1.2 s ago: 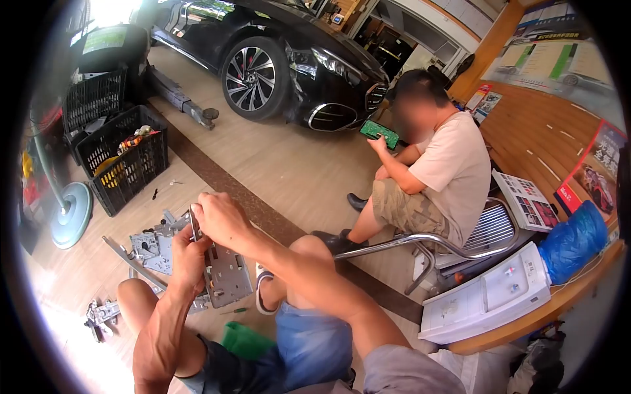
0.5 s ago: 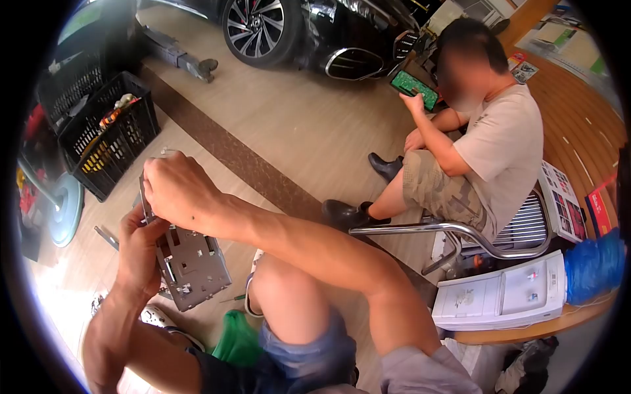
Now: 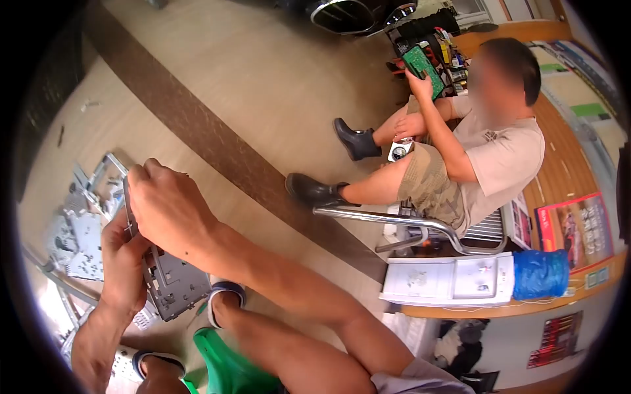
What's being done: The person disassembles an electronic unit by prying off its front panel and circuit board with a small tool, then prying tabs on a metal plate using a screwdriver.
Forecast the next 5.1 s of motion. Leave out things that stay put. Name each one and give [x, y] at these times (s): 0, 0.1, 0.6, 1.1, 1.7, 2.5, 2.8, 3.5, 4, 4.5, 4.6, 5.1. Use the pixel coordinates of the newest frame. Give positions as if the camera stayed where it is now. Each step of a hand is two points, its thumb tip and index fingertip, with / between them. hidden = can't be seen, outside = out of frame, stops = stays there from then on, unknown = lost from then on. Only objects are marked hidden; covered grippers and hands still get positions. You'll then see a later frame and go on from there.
grey perforated metal plate: [170, 268] [171, 266] [170, 273] [163, 274] [137, 269] [140, 265] [144, 277] stops
red-handled screwdriver: hidden hidden hidden [139, 223] [198, 222] hidden hidden [179, 217] [125, 243] [118, 247] stops
left hand: [154, 232]/[158, 216] [156, 237]/[159, 224] [155, 258]/[154, 238] [152, 260]/[149, 245] [128, 261]/[132, 257] [138, 273]/[143, 263] [143, 290]/[149, 278] [117, 261]/[133, 254] [115, 255]/[138, 251] stops
right hand: [139, 193]/[145, 190] [138, 204]/[144, 201] [132, 229]/[141, 228] [132, 234]/[137, 232] [160, 194]/[165, 194] [146, 206]/[150, 204] [136, 209]/[139, 206] [186, 168]/[176, 159] [133, 227]/[111, 203] [126, 231]/[104, 211] [126, 231]/[104, 211] [123, 236]/[114, 203]

